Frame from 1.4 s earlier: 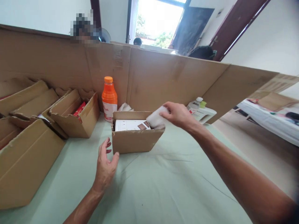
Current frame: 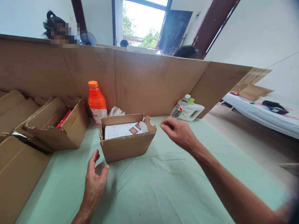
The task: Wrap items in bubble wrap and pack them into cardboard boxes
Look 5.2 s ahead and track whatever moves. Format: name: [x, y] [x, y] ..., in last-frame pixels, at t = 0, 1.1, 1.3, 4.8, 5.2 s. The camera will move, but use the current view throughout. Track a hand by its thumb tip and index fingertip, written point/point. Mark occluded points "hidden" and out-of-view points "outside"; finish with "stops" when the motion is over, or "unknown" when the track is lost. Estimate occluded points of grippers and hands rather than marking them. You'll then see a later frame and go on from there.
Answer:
cardboard box with white carton: [126, 139] [115, 168] [111, 165] [217, 125] [217, 125]
cardboard box with crumpled snack bags: [61, 124] [61, 124] [61, 124] [119, 172] [124, 145]
left hand: [107, 162]/[98, 150] [93, 195]/[85, 184] [97, 192]/[89, 183] [95, 203]/[91, 192] [106, 170]/[103, 165]
right hand: [158, 126]/[156, 127] [148, 201]/[148, 153] [145, 202]/[147, 153] [149, 168]/[143, 169] [148, 136]/[144, 132]

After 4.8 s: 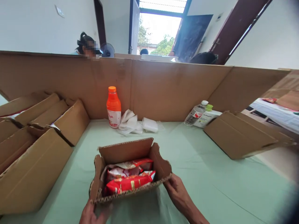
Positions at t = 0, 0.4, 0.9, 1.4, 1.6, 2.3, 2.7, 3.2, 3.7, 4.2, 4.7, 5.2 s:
cardboard box with crumpled snack bags: [131, 171] [136, 146] [131, 147] [134, 146] [133, 138] [132, 144] [131, 148] stops
bubble wrap sheet: [150, 125] [150, 125] [169, 135] [177, 149] [177, 149] [177, 149] [172, 154] outside outside outside outside outside
left hand: [108, 197]/[104, 186] [119, 168]/[115, 163] [116, 170]/[113, 167] [120, 164]/[114, 157] [120, 154]/[115, 150] [118, 160]/[114, 152] [114, 184]/[109, 174] outside/[142, 174] outside/[115, 207] outside/[129, 217] outside/[126, 222] [133, 209]/[135, 193]
right hand: [160, 172]/[154, 172] [159, 141]/[155, 136] [179, 138]/[175, 138] [153, 159]/[151, 147] [153, 157]/[150, 144] [152, 157]/[148, 144] [182, 149]/[180, 148] outside/[219, 200] [162, 180]/[159, 174] [160, 166]/[158, 166] [158, 180]/[154, 172] [160, 169]/[159, 164]

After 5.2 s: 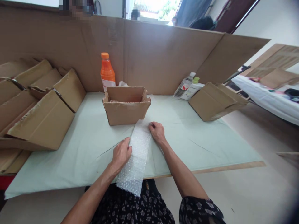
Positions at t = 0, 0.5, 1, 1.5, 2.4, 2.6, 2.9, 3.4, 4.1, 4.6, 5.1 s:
bubble wrap sheet: [135, 157] [137, 160] [135, 160] [135, 162] [145, 141] [144, 141] [145, 140] [142, 143] [142, 146] [140, 141] [135, 157]
left hand: [128, 146]/[130, 139] [126, 159]/[129, 149] [117, 172]/[120, 159] [120, 174]/[124, 165] [131, 153]/[131, 145] [133, 152]/[134, 144] [133, 149]/[136, 140] [132, 161]/[140, 148] [134, 159]/[140, 148] [131, 146]/[127, 138] [135, 156]/[136, 149]
right hand: [150, 125]/[149, 123] [151, 133]/[150, 135] [148, 143]/[148, 145] [147, 130]/[146, 131] [149, 158]/[145, 156] [151, 158]/[150, 150] [144, 167]/[141, 160] [146, 158]/[142, 160] [146, 159]/[142, 154] [144, 150]/[141, 145] [139, 154]/[139, 145]

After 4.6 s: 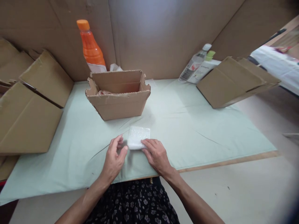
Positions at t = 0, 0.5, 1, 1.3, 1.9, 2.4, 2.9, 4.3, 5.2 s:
cardboard box with crumpled snack bags: [119, 95] [119, 95] [119, 95] [119, 95] [124, 93] [123, 94] [124, 94] [120, 89] [118, 114]
bubble wrap sheet: [139, 138] [132, 160] [134, 150] [160, 62] [132, 80] [125, 82] [126, 89] [123, 85] [124, 105]
left hand: [128, 146]/[124, 136] [132, 160]/[134, 149] [132, 158]/[136, 150] [95, 109]/[85, 89] [105, 108]/[111, 102] [105, 109]/[112, 103] [105, 109]/[112, 105] [101, 108]/[101, 94] [99, 130]/[96, 123]
right hand: [143, 148]/[140, 142] [137, 157]/[138, 144] [140, 154]/[132, 138] [161, 65]/[164, 54] [135, 79]/[135, 81] [130, 79]/[129, 79] [132, 87]/[128, 88] [133, 81]/[127, 78] [137, 127]/[139, 118]

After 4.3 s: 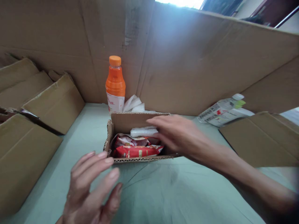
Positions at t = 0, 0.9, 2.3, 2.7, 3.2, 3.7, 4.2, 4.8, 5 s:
cardboard box with crumpled snack bags: [139, 138] [131, 176] outside outside outside outside outside outside outside
bubble wrap sheet: [143, 132] [140, 161] [140, 161] hidden hidden hidden hidden hidden hidden
left hand: [111, 178]/[120, 170] [99, 214]/[96, 179] outside/[194, 202] outside unknown
right hand: [158, 133]/[150, 127] [158, 212]/[159, 185] outside outside unknown

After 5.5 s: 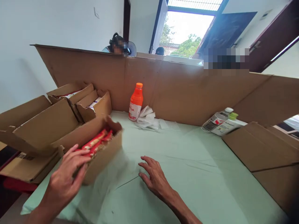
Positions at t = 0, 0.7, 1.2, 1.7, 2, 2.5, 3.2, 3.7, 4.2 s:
cardboard box with two red snack packs: [93, 149] [141, 143] [144, 144] [141, 140] [142, 139] [152, 138] [151, 138] [152, 128] [152, 128]
bubble wrap sheet: [147, 114] [147, 114] [150, 116] [177, 153] [187, 149] [187, 149] [187, 149] [187, 149] [195, 180]
left hand: [84, 167]/[90, 163] [130, 155]/[123, 149] [131, 155]/[125, 151] [132, 153]/[126, 148] [133, 152]/[127, 145] [139, 151]/[134, 145] [135, 148]/[131, 141] [135, 144]/[128, 135] [150, 183]/[151, 176]
right hand: [142, 174]/[137, 165] [159, 160]/[156, 147] [151, 109]/[152, 109] [192, 168]/[188, 165] [177, 157]/[174, 146] [175, 158]/[175, 151] [165, 150]/[164, 141] [183, 150]/[179, 145] [189, 184]/[184, 181]

